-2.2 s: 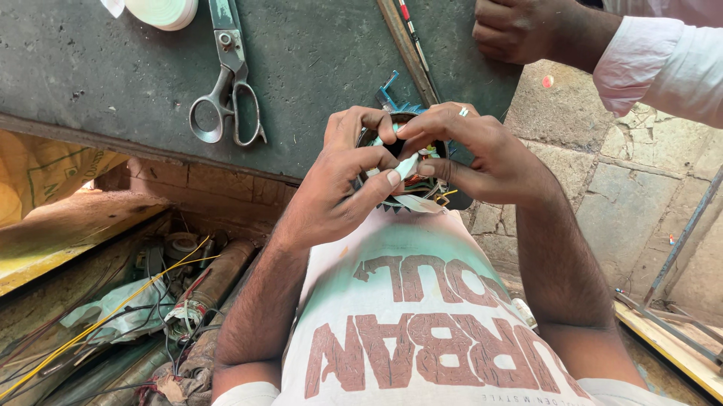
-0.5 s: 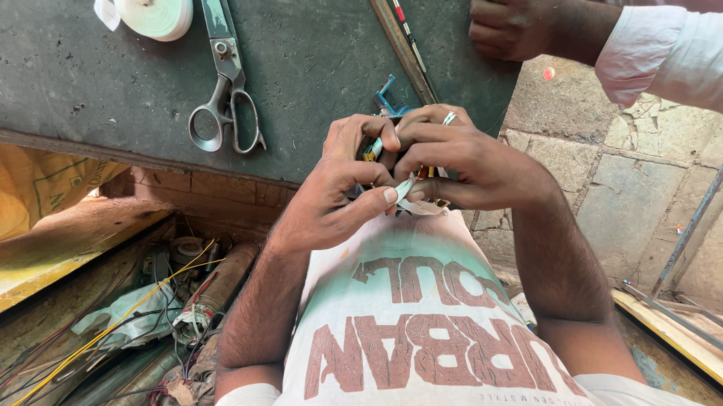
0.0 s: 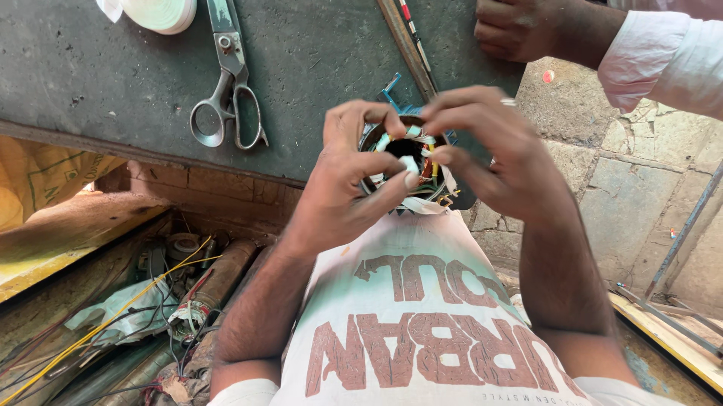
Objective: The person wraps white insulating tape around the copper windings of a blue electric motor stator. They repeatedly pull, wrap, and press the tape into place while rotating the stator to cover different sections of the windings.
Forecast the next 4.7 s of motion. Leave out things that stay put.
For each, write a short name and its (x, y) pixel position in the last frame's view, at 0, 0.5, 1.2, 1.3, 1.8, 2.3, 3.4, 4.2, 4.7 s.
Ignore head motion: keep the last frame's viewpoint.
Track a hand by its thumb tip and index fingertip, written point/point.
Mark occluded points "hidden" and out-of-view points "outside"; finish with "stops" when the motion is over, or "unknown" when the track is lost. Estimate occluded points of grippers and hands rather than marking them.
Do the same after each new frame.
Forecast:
blue electric motor stator: (404, 156) (401, 156) (406, 156) (407, 156) (399, 155) (403, 160) (410, 154) (389, 155) (385, 163)
strip of white insulating tape: (409, 169) (409, 167) (416, 135) (412, 146) (414, 146) (414, 146) (482, 297) (499, 283) (400, 343)
left hand: (413, 185)/(406, 177) (420, 183)/(410, 173) (413, 143)/(405, 135) (398, 154)/(389, 139) (413, 183)/(395, 151) (413, 193)/(413, 179) (400, 158)/(399, 137) (410, 212)/(415, 195) (380, 244)/(405, 239)
right hand: (432, 163)/(435, 147) (403, 196)/(402, 175) (404, 176)/(412, 163) (407, 174)/(412, 161) (406, 169)/(423, 160) (423, 158)/(444, 156) outside/(534, 395) (563, 374)/(565, 369) (433, 231)/(412, 214)

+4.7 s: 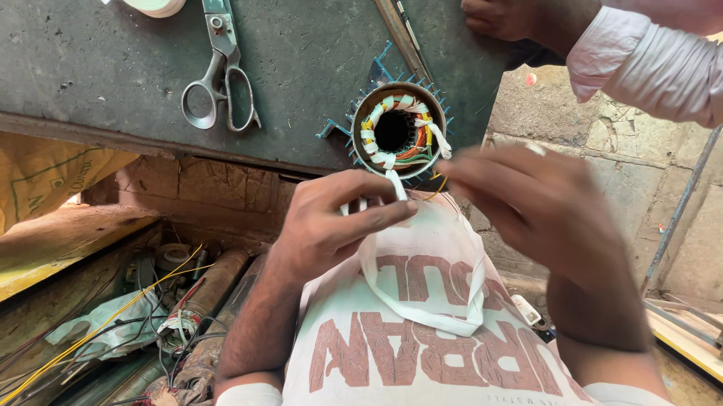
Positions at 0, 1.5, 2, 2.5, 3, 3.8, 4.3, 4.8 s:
blue electric motor stator: (395, 127) (393, 141) (392, 149) (395, 143) (400, 144) (396, 139) (402, 153) (395, 143)
strip of white insulating tape: (412, 310) (420, 260) (440, 231) (442, 214) (449, 204) (447, 200) (451, 204) (444, 193)
left hand: (388, 216)/(414, 206) (397, 201)/(400, 170) (393, 200)/(404, 186) (382, 201)/(350, 105) (388, 201)/(363, 107) (379, 189)/(356, 88) (387, 203)/(383, 100) (384, 202)/(371, 149)
right hand: (443, 195)/(424, 176) (411, 174)/(409, 172) (416, 170)/(416, 176) (419, 190)/(420, 197) (425, 185)/(424, 193) stops

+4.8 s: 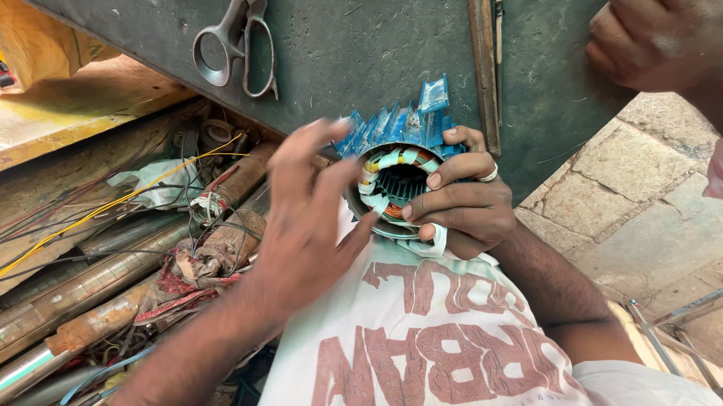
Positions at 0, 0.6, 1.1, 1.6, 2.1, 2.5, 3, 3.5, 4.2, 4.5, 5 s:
strip of white insulating tape: (435, 245) (428, 249) (424, 249) (416, 253) (406, 247) (405, 249) (404, 248) (404, 247) (406, 246) (407, 243) (403, 251)
left hand: (369, 225)/(368, 173) (374, 233)/(367, 216) (373, 229)/(373, 223) (375, 235)/(376, 230) (373, 235)/(372, 225) (374, 239)/(372, 225) (373, 240)/(376, 229) (372, 240)/(372, 226) (372, 240)/(375, 227) (373, 241)/(372, 226) (381, 261)/(372, 223)
right hand: (415, 238)/(415, 229) (405, 242)/(407, 230) (404, 240)/(407, 231) (394, 239)/(401, 228) (387, 230)/(383, 215) (388, 229)/(384, 218) (384, 226)/(386, 220) (385, 231)/(386, 222) (387, 227)/(388, 222) (392, 227)/(388, 219) (393, 228)/(390, 221)

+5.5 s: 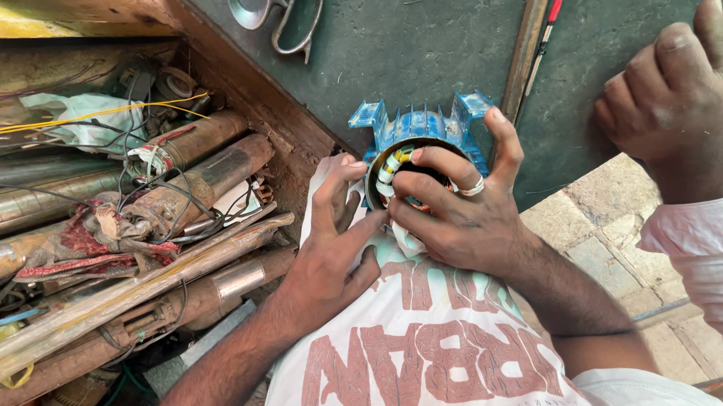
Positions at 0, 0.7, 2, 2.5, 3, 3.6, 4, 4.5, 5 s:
blue electric motor stator: (419, 166) (426, 168) (420, 170) (426, 171) (427, 174) (432, 177) (432, 174) (426, 173) (438, 172)
strip of white insulating tape: (406, 240) (407, 242) (467, 237) (472, 235) (481, 236) (485, 240) (474, 242) (472, 230) (482, 231)
left hand: (367, 251)/(389, 212) (369, 253)/(390, 223) (404, 212)/(425, 213) (412, 222)/(461, 102) (410, 209)/(464, 110) (408, 221)/(472, 102) (409, 218)/(466, 105) (401, 201)/(455, 106) (409, 188)/(469, 93)
right hand: (396, 209)/(399, 205) (395, 214)/(396, 208) (453, 230)/(451, 228) (459, 231)/(456, 227) (468, 230)/(459, 230) (475, 231)/(465, 232) (460, 234)/(459, 231) (457, 222)/(452, 224) (468, 218)/(464, 215)

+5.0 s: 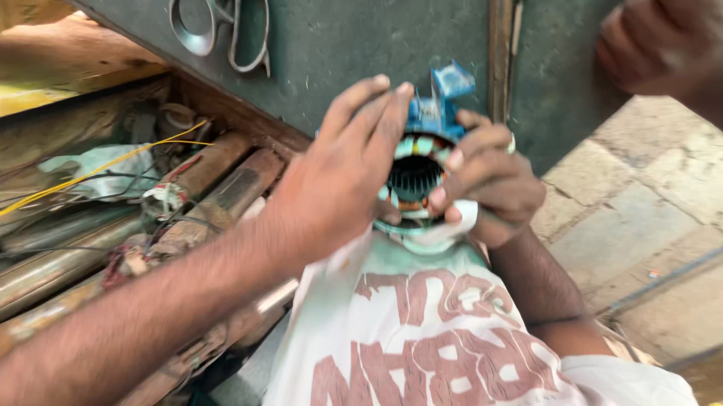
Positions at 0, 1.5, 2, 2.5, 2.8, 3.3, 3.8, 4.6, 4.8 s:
blue electric motor stator: (416, 166) (417, 113) stops
strip of white insulating tape: (458, 222) (418, 258) (429, 216) (425, 201) (415, 201) (418, 200) (404, 198) (406, 192) (405, 205)
green-handled screwdriver: hidden hidden (644, 188) (493, 273) (420, 298) (381, 336) (353, 272) (496, 197) (585, 8)
left hand: (377, 191)/(406, 83) (387, 239)/(400, 232) (392, 204)/(415, 202) (393, 202)/(413, 194) (388, 204)/(407, 197) (387, 197)/(409, 193) (387, 194)/(404, 188) (387, 196)/(403, 186) (385, 204)/(402, 193)
right hand: (438, 211)/(437, 208) outside outside/(702, 267) outside/(517, 385) (439, 385)/(446, 324) (338, 398)/(392, 378) (328, 290)/(380, 313) (450, 225)/(482, 222) (531, 21)/(565, 19)

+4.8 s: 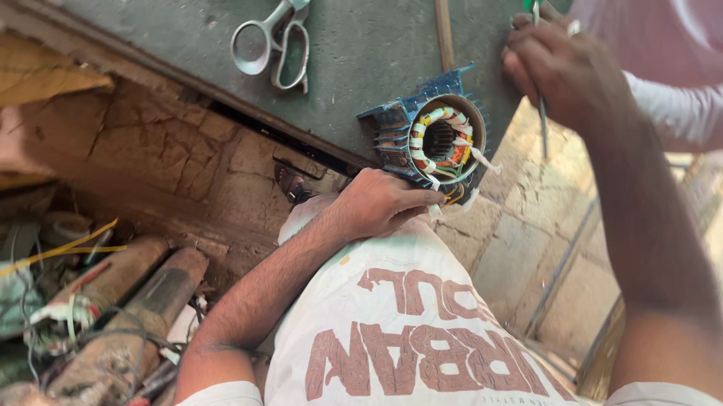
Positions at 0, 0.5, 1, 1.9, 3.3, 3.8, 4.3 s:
strip of white insulating tape: (443, 208) (442, 210) (437, 232) (460, 245) (483, 176) (484, 183) (476, 171)
left hand: (422, 215)/(440, 198) (442, 244)/(461, 225) (468, 282)/(493, 251) (485, 314)/(507, 283) (439, 177)/(452, 163) (448, 189)/(446, 174) (460, 176)/(454, 158)
right hand: (512, 66)/(527, 64) (503, 55)/(499, 35) (536, 5)/(548, 45) (537, 19)/(541, 51) (489, 147)/(486, 148) (491, 160)/(487, 158) (482, 135)/(476, 133)

